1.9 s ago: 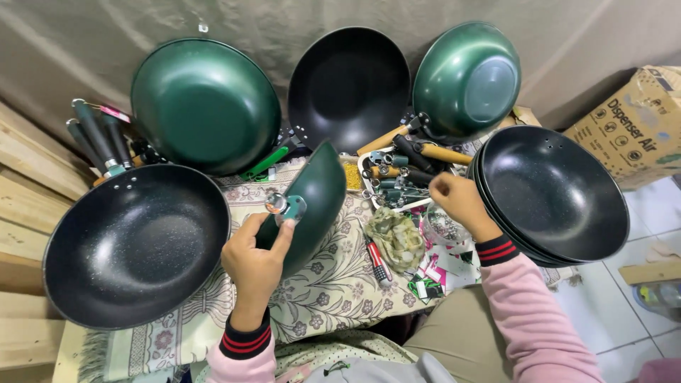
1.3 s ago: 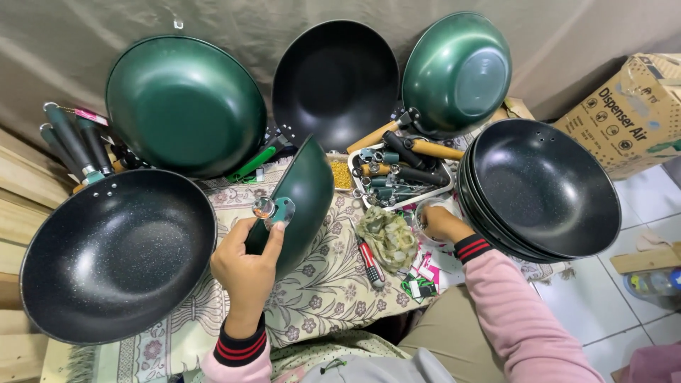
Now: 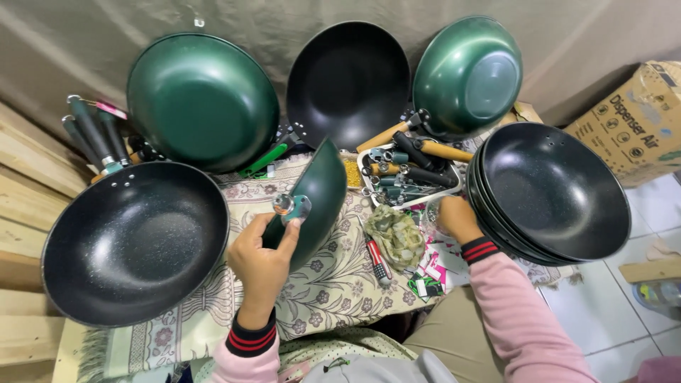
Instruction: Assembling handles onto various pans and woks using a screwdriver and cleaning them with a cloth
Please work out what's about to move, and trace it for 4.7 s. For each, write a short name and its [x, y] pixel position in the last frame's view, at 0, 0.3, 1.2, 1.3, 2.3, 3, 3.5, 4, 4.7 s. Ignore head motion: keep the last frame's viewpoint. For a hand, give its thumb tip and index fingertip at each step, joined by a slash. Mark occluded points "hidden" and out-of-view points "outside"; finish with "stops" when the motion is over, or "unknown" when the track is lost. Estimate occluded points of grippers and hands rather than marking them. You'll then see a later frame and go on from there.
green wok with dark interior: [314, 202] [317, 205] [289, 236] [287, 235] [291, 221] [305, 211] [302, 194] stops
black pan handle with metal bracket: [285, 211] [291, 220] [311, 241] [310, 240] [306, 233] [321, 225] [285, 210] [288, 209] [284, 213]
left hand: [294, 219]/[286, 224] [299, 224]/[290, 231] [318, 243]/[305, 250] [316, 242]/[303, 250] [313, 240]/[301, 248] [325, 231]/[316, 247] [295, 213]/[288, 243] stops
right hand: [440, 214]/[441, 213] [425, 186]/[421, 183] [313, 227]/[308, 233] [312, 228]/[309, 234] [315, 223]/[284, 226] [331, 194]/[312, 171] [439, 204]/[436, 203] [440, 209]/[438, 210] [443, 212]/[444, 212]

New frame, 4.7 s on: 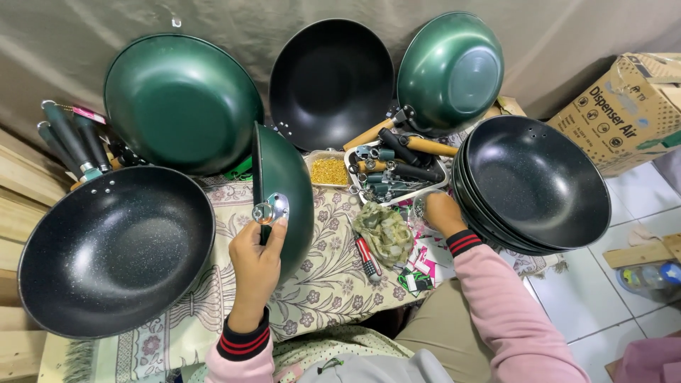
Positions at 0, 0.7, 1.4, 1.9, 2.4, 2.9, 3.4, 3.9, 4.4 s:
black pan handle with metal bracket: [266, 216] [270, 217] [272, 222] [275, 228] stops
left hand: [277, 218]/[273, 250] [281, 219]/[275, 251] [280, 220]/[275, 253] [282, 226]/[280, 256] [285, 227]/[285, 254] stops
right hand: [430, 208]/[431, 208] [427, 212]/[433, 212] [404, 202]/[405, 198] [301, 223]/[298, 210] [299, 222]/[292, 214] [292, 222]/[288, 212] [293, 227]/[291, 218] stops

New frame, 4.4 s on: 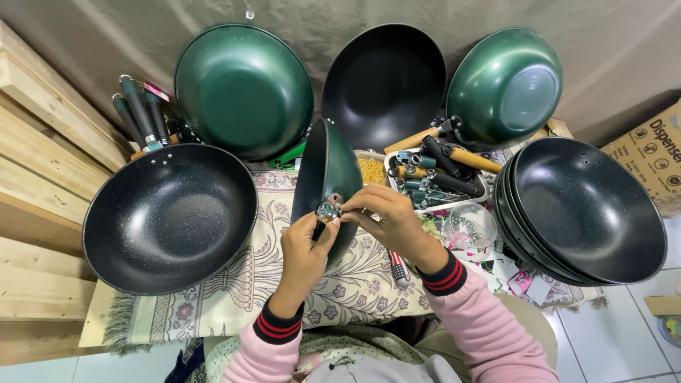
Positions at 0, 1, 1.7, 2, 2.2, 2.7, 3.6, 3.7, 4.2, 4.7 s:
black pan handle with metal bracket: [326, 214] [321, 211] [322, 212] [323, 214] [321, 213] [318, 212] [314, 212] stops
left hand: [335, 215]/[330, 239] [330, 215]/[323, 240] [332, 215]/[325, 242] [334, 215]/[327, 242] [332, 215]/[324, 241] [320, 212]/[325, 237] stops
right hand: [341, 212]/[339, 208] [340, 226]/[340, 210] [344, 215]/[336, 205] [344, 209]/[336, 210] [337, 209]/[333, 209] stops

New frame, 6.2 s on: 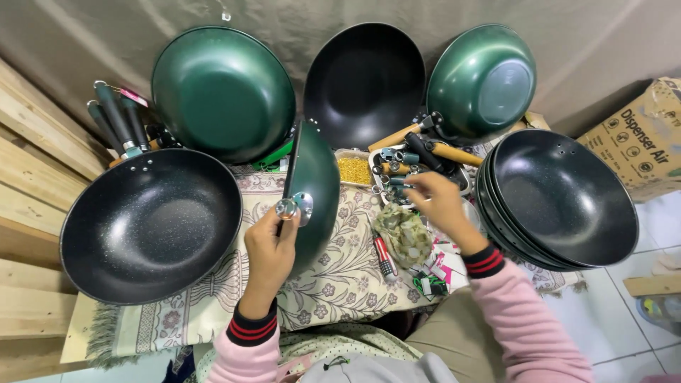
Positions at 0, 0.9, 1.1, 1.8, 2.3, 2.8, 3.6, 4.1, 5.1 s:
green wok with dark interior: [311, 191] [322, 190] [320, 190] [318, 192] [316, 197] [318, 205] [300, 227] [306, 216] [312, 187]
black pan handle with metal bracket: [288, 212] [298, 213] [297, 213] [297, 218] [301, 223] [314, 230] [319, 242] [319, 234] [292, 208]
left hand: [293, 208]/[296, 232] [301, 207]/[306, 230] [301, 208]/[309, 230] [299, 213]/[309, 232] [304, 220]/[309, 235] [315, 227]/[320, 236] [320, 235]/[319, 247] [318, 230]/[320, 244] [295, 205]/[303, 228]
right hand: [406, 190]/[405, 181] [449, 214]/[445, 212] [450, 217]/[446, 215] [449, 218]/[450, 219] [451, 218]/[454, 217] [375, 171]/[378, 162] [319, 224]/[316, 229] [316, 209]/[301, 208] [442, 214]/[439, 212]

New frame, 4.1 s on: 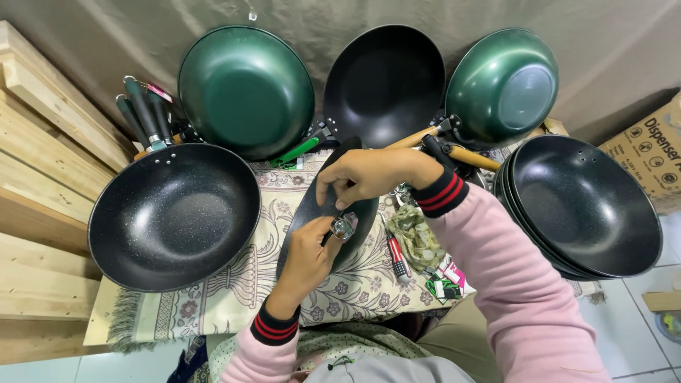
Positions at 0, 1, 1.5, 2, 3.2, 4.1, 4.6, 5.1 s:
green wok with dark interior: [328, 211] [335, 182] [333, 179] [333, 180] [328, 186] stops
black pan handle with metal bracket: [340, 229] [315, 202] [314, 202] [318, 205] [325, 218] stops
left hand: [340, 224]/[340, 238] [318, 199]/[325, 222] [319, 199]/[328, 214] [323, 200]/[332, 211] [330, 215]/[342, 214] stops
right hand: [338, 204]/[323, 203] [457, 216]/[454, 215] [457, 219]/[455, 216] [461, 211]/[462, 210] [335, 201]/[336, 203] [340, 203]/[338, 194] [338, 201]/[338, 198] [355, 201]/[346, 203]

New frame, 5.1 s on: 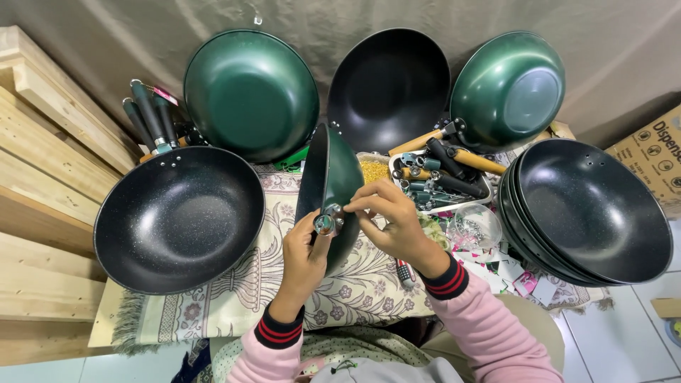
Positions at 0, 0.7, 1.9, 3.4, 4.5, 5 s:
left hand: [328, 220]/[341, 223] [331, 219]/[342, 228] [334, 224]/[346, 219] [333, 224]/[340, 208] [329, 225]/[336, 209] [328, 226]/[334, 209]
right hand: [357, 207]/[347, 209] [350, 210]/[344, 209] stops

